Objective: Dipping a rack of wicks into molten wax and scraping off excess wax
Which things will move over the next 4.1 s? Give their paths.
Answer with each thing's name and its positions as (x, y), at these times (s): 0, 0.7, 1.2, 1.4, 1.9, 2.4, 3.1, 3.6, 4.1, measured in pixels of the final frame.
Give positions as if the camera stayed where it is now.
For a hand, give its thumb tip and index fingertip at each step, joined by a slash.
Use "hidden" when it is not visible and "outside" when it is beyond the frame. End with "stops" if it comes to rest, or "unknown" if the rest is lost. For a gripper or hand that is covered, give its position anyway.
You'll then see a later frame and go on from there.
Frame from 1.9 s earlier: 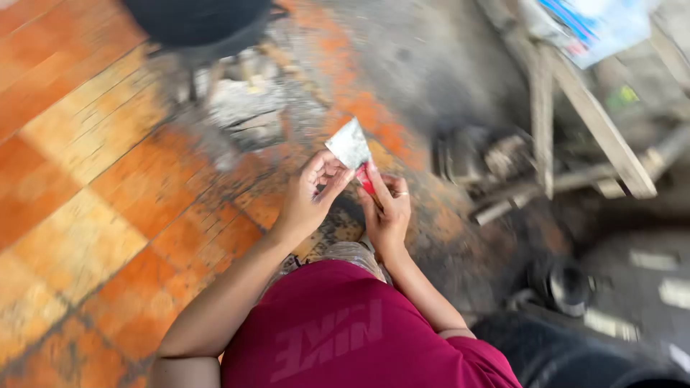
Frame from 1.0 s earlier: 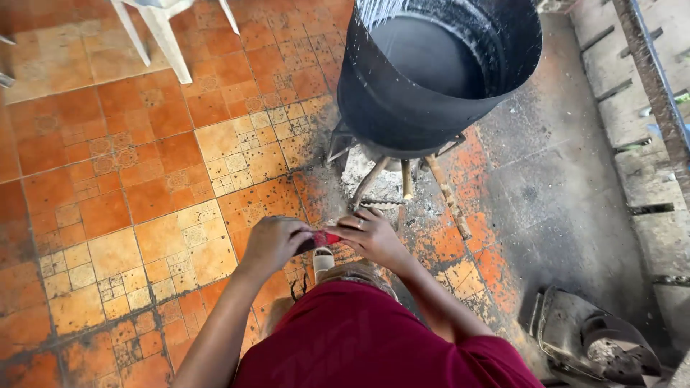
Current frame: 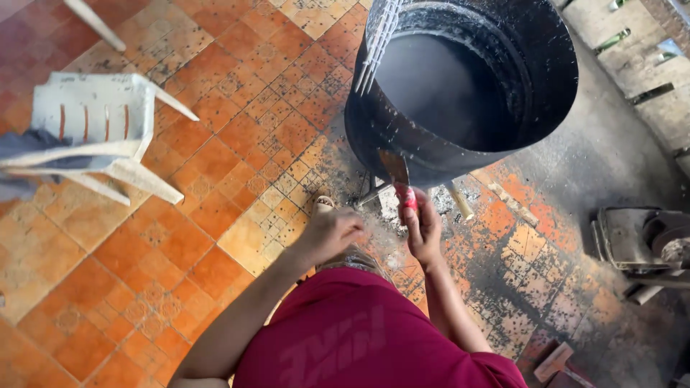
metal scraper with red handle: (402, 188) outside outside outside outside outside (348, 5) (382, 21) (375, 33)
left hand: (361, 233)/(363, 232) (263, 23)/(267, 23) outside outside outside outside outside outside outside
right hand: (407, 209)/(404, 189) (295, 7)/(294, 11) outside outside outside outside outside (376, 4)/(399, 27) (372, 20)/(397, 40)

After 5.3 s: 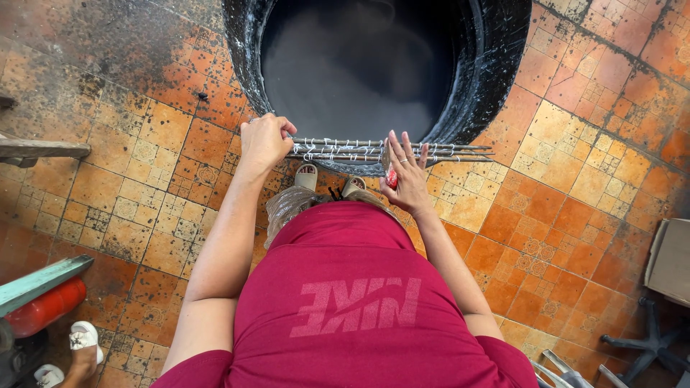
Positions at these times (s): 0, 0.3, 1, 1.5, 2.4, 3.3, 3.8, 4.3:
left hand: (286, 140)/(293, 137) (297, 140)/(297, 136) (301, 140)/(301, 137) (303, 141)/(304, 138) (319, 142)/(320, 137) (324, 141)/(324, 138) (329, 146)/(324, 145) (335, 145)/(333, 143)

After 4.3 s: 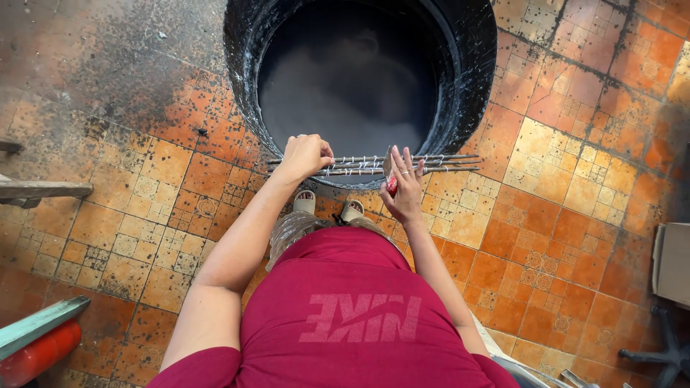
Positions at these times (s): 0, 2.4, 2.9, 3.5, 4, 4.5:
metal scraper with red handle: (390, 178) (396, 179) (396, 181) (407, 185) (423, 204) (422, 218)
wooden rod with hanging white wicks: (372, 158) hidden hidden (382, 14) (368, 70) (349, 123)
right hand: (381, 184)/(387, 151) (389, 186)/(389, 154) (388, 186)/(388, 154) (397, 185)/(401, 155) (410, 200)/(419, 172) (409, 215)/(419, 187)

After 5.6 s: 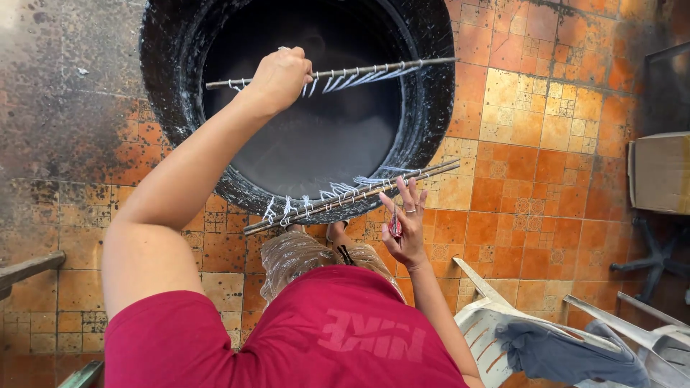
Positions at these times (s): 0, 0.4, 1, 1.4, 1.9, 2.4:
metal scraper with red handle: (395, 224) (395, 168) (385, 87) (387, 104) (371, 66) (377, 79)
wooden rod with hanging white wicks: (330, 73) (327, 88) (321, 82) (319, 81) (310, 82) (311, 89)
left hand: (310, 76)/(305, 78) (304, 94)/(301, 91) (304, 85)/(300, 81) (297, 84)/(296, 82) (294, 86)/(293, 85) (297, 94)/(296, 90)
right hand: (383, 224)/(379, 196) (382, 176)/(379, 142) (381, 107)/(391, 101) (383, 115)/(400, 110) (378, 77)/(382, 66) (378, 91)/(386, 83)

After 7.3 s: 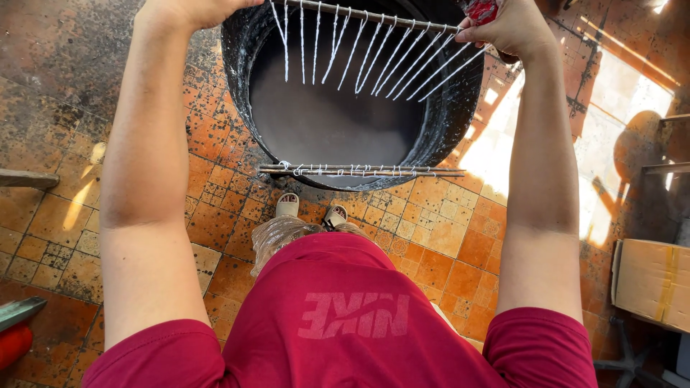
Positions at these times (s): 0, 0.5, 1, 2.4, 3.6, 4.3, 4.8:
metal scraper with red handle: (480, 11) (484, 21) (461, 24) (393, 107) (413, 31) (447, 5) (459, 14)
wooden rod with hanging white wicks: (372, 16) (372, 20) (378, 31) (364, 107) (369, 41) (380, 11) (376, 16)
right hand: (459, 42)/(468, 19) (462, 38)/(466, 34) (441, 51)/(452, 31) (394, 124)/(401, 114) (409, 49)/(415, 41) (430, 26)/(439, 21) (440, 36)/(448, 28)

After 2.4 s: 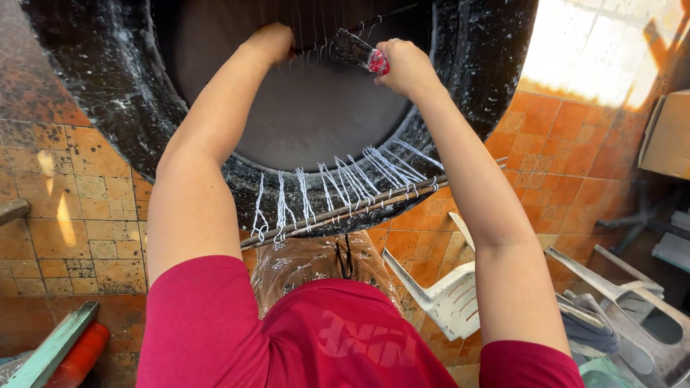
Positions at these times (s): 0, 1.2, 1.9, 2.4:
metal scraper with red handle: (370, 57) outside outside outside
wooden rod with hanging white wicks: (329, 42) outside outside (298, 9)
left hand: (294, 59)/(290, 55) (279, 2)/outside outside (75, 61)/(75, 27)
right hand: (376, 84)/(382, 67) outside outside (433, 6)/outside

